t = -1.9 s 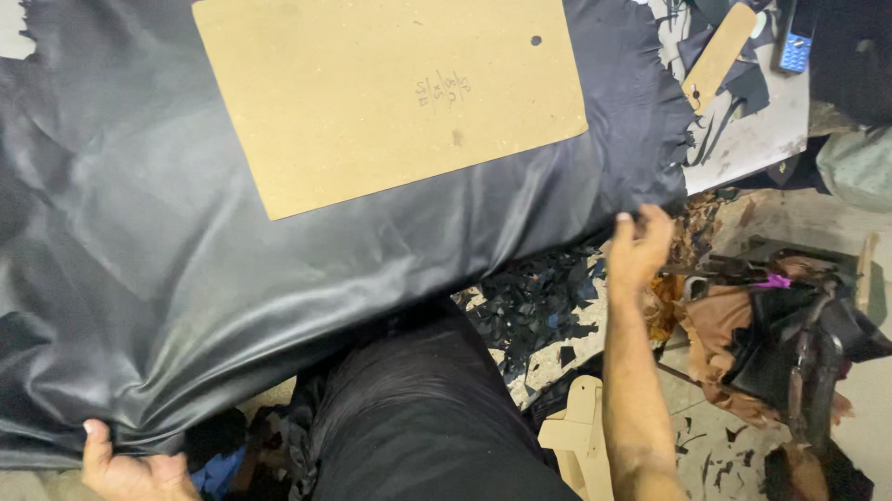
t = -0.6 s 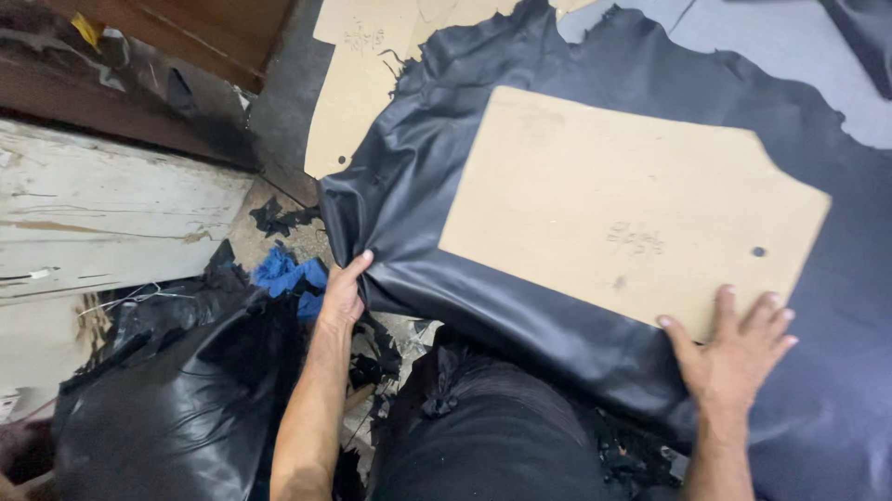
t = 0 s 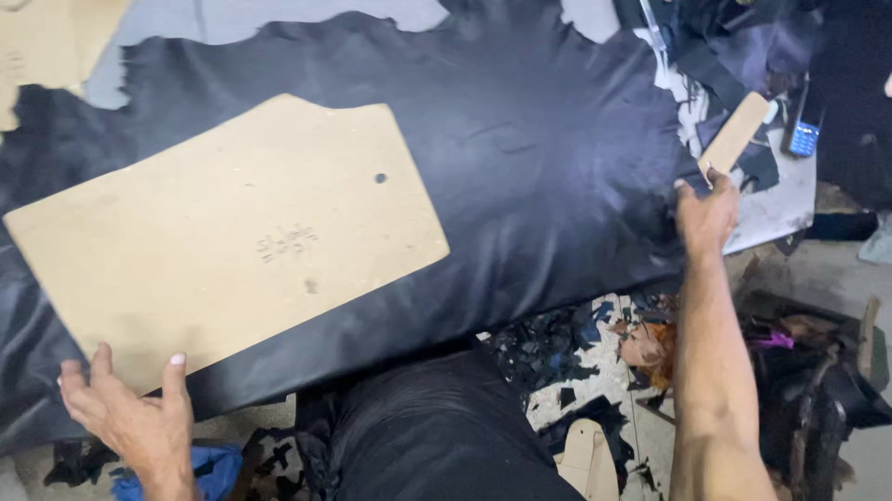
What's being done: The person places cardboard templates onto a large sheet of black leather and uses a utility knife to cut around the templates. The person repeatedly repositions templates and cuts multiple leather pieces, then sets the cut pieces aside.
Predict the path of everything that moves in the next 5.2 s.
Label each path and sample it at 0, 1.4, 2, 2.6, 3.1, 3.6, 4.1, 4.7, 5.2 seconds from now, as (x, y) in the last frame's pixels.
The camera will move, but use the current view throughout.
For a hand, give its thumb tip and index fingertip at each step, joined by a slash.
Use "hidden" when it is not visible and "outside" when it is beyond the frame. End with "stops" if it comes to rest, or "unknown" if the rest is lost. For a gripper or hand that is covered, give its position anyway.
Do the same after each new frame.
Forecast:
large black leather hide: (376, 209) (463, 186) (463, 186) (471, 210) (470, 205) (492, 211) stops
wide cardboard template with notched corner: (237, 244) (524, 185) (555, 167) (554, 203) (543, 201) (498, 218) (566, 224) (485, 208) (419, 229)
left hand: (180, 365)/(102, 364) (443, 304)/(400, 242) (191, 244)/(159, 212) (304, 375)/(269, 316) (254, 353)/(235, 312) (251, 338)/(218, 294) (248, 345)/(211, 297) (229, 346)/(174, 288) (285, 377)/(256, 345)
right hand: (673, 184)/(705, 172) (592, 231)/(630, 185) (625, 222)/(666, 189) (625, 256)/(662, 236) (618, 256)/(660, 232) (563, 274)/(611, 245) (636, 257)/(688, 226) (557, 259)/(622, 217) (538, 263)/(586, 225)

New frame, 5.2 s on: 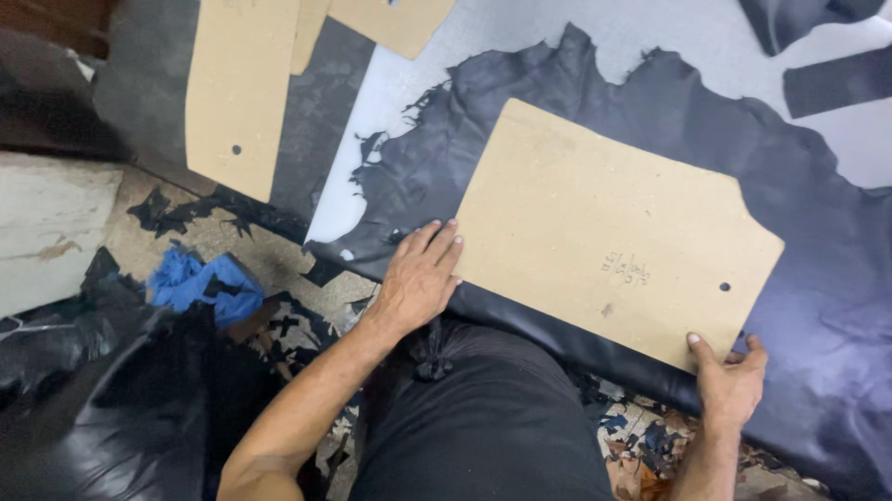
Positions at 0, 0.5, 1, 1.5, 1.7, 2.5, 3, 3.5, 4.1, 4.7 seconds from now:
wide cardboard template with notched corner: (613, 234) (598, 250) (599, 247) (607, 183) (606, 177) (605, 169) (616, 172) (576, 159) (582, 165) (593, 183)
left hand: (457, 277)/(456, 234) (450, 279)/(444, 236) (451, 266)/(451, 224) (453, 202)/(457, 160) (446, 182)/(460, 148) (433, 220)/(443, 185) (437, 209)/(444, 177) (447, 192)/(466, 143) (442, 203)/(466, 153) (438, 205)/(463, 158)
right hand: (692, 336)/(753, 337) (684, 348)/(712, 359) (685, 341)/(715, 355) (716, 259)/(748, 271) (720, 247)/(752, 256) (703, 263)/(734, 268) (704, 279)/(743, 277) (664, 323)/(685, 290) (658, 353)/(672, 333) (675, 242)/(709, 223)

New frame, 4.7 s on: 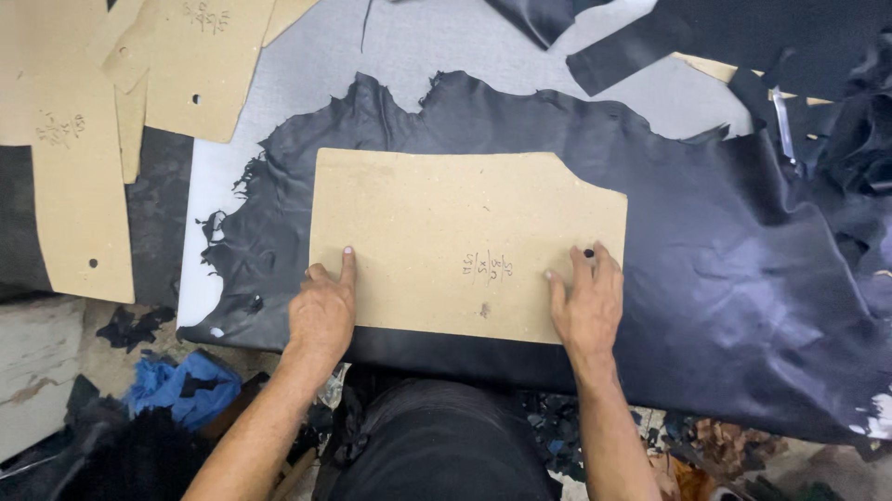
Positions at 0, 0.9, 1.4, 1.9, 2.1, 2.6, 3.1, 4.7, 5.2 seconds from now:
wide cardboard template with notched corner: (467, 244) (586, 250) (531, 230) (522, 231) (518, 228) (484, 210) (466, 218) (438, 266) (438, 266)
metal utility knife: (782, 125) (782, 125) (782, 125) (782, 125) (782, 125) (782, 125) (782, 125) (692, 124) (307, 308)
left hand: (336, 293)/(351, 246) (434, 424)/(435, 356) (403, 272)/(405, 235) (340, 240)/(340, 210) (333, 231)/(324, 203) (346, 294)/(327, 259) (329, 291)/(324, 266) (422, 262)/(387, 209) (397, 262)/(374, 222)
right hand: (554, 280)/(578, 256) (640, 263)/(663, 263) (595, 254)/(619, 250) (593, 259)/(622, 253) (583, 237)/(616, 239) (611, 274)/(637, 255) (583, 327)/(605, 300) (653, 130)/(642, 108) (315, 260)/(302, 243)

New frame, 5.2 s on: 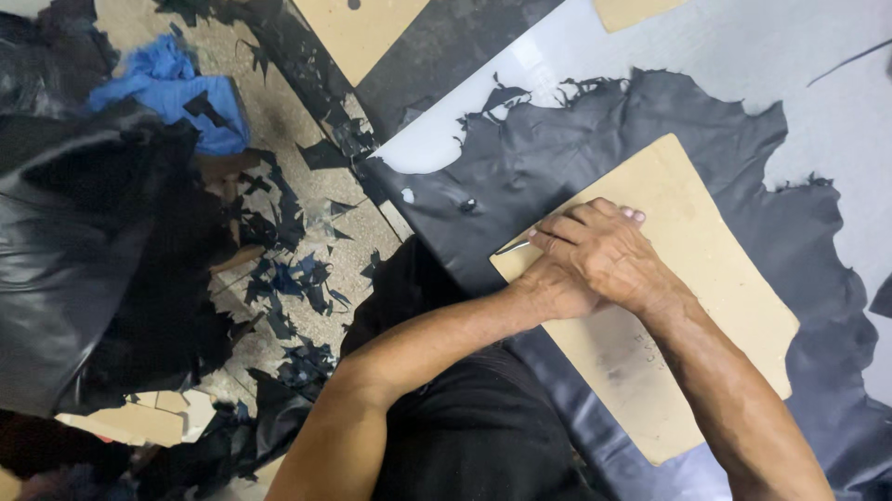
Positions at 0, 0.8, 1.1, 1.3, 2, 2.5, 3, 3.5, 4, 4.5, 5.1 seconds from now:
metal utility knife: (521, 244) (578, 206) (828, 95) (721, 171) (804, 300) (855, 358) (813, 381) (817, 424) (772, 421) (650, 483) (568, 320)
left hand: (627, 280)/(643, 227) (593, 341)/(601, 290) (610, 340)/(628, 283) (621, 332)/(644, 267) (611, 294)/(655, 203) (636, 294)/(694, 233) (699, 389)/(752, 330) (688, 364)/(742, 339) (673, 403)/(746, 352) (678, 399)/(751, 359) (547, 248)/(644, 233)
right hand: (573, 213)/(574, 184) (599, 254)/(576, 222) (796, 160)/(784, 125) (712, 226)/(715, 194) (742, 326)/(756, 292) (794, 375)/(806, 346) (741, 394)/(760, 369) (760, 435)/(776, 406) (701, 406)/(717, 397) (601, 472)/(620, 463) (550, 337)/(555, 308)

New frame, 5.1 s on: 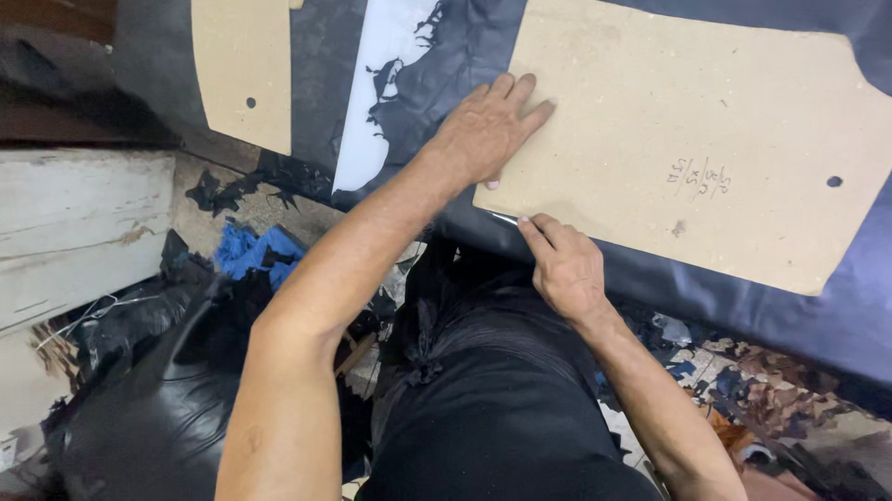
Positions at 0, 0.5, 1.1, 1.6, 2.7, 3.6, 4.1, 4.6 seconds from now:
large black leather hide: (780, 299) (780, 299) (780, 299) (780, 299) (780, 299) outside outside outside
wide cardboard template with notched corner: (683, 139) (683, 139) (683, 139) (694, 154) hidden outside stops
metal utility knife: (509, 220) (509, 221) (738, 279) (817, 284) (631, 224) (673, 280) (748, 63) (756, 85)
black leather panel: hidden hidden hidden hidden (629, 166) (681, 184) (481, 9) outside
left hand: (490, 181)/(555, 104) (449, 163)/(522, 96) (442, 141)/(455, 78) (535, 117)/(498, 94) unknown
right hand: (546, 253)/(526, 224) (550, 262)/(534, 223) (780, 322)/(769, 283) (806, 274)/(814, 279) (633, 206)/(646, 184) (633, 286)/(630, 283) (750, 73)/(762, 42) (749, 89)/(780, 53)

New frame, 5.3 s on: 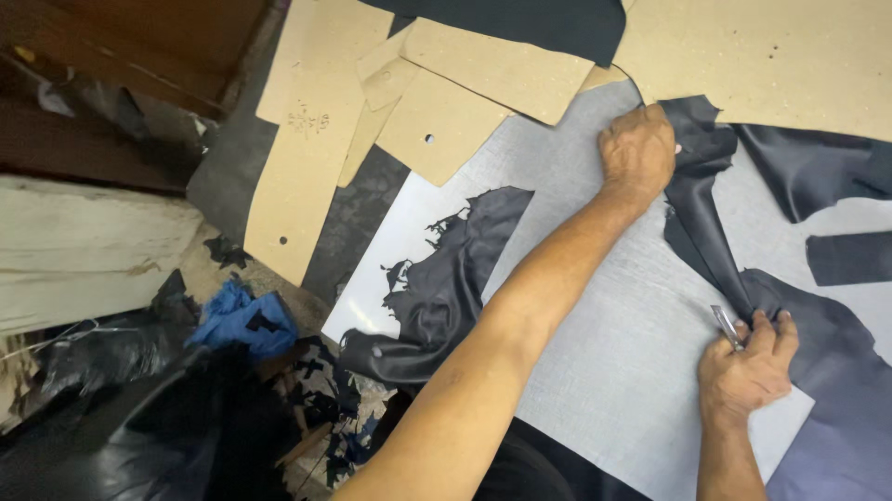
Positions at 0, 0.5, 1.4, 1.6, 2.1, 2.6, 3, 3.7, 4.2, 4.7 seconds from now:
large black leather hide: (843, 404) (834, 468) outside outside outside outside outside outside (858, 493) outside
metal utility knife: (728, 327) (716, 331) (759, 402) (795, 357) (777, 355) (716, 317) (707, 297) (770, 313) (797, 298) (793, 313)
left hand: (673, 138)/(657, 129) (558, 172)/(543, 172) (473, 294)/(461, 271) (569, 355)/(569, 312) (650, 420)/(674, 346) (684, 441)/(745, 402) (688, 433)/(742, 392) (650, 381)/(671, 313) (478, 237)/(475, 205) (469, 250)/(463, 229)
right hand: (743, 334)/(756, 325) (729, 339)/(748, 315) (773, 400)/(785, 386) (782, 364)/(812, 368) (772, 351)/(789, 352) (737, 330)/(746, 324) (730, 307)/(741, 310) (775, 315)/(789, 314) (778, 302)/(787, 302) (766, 328)/(790, 325)

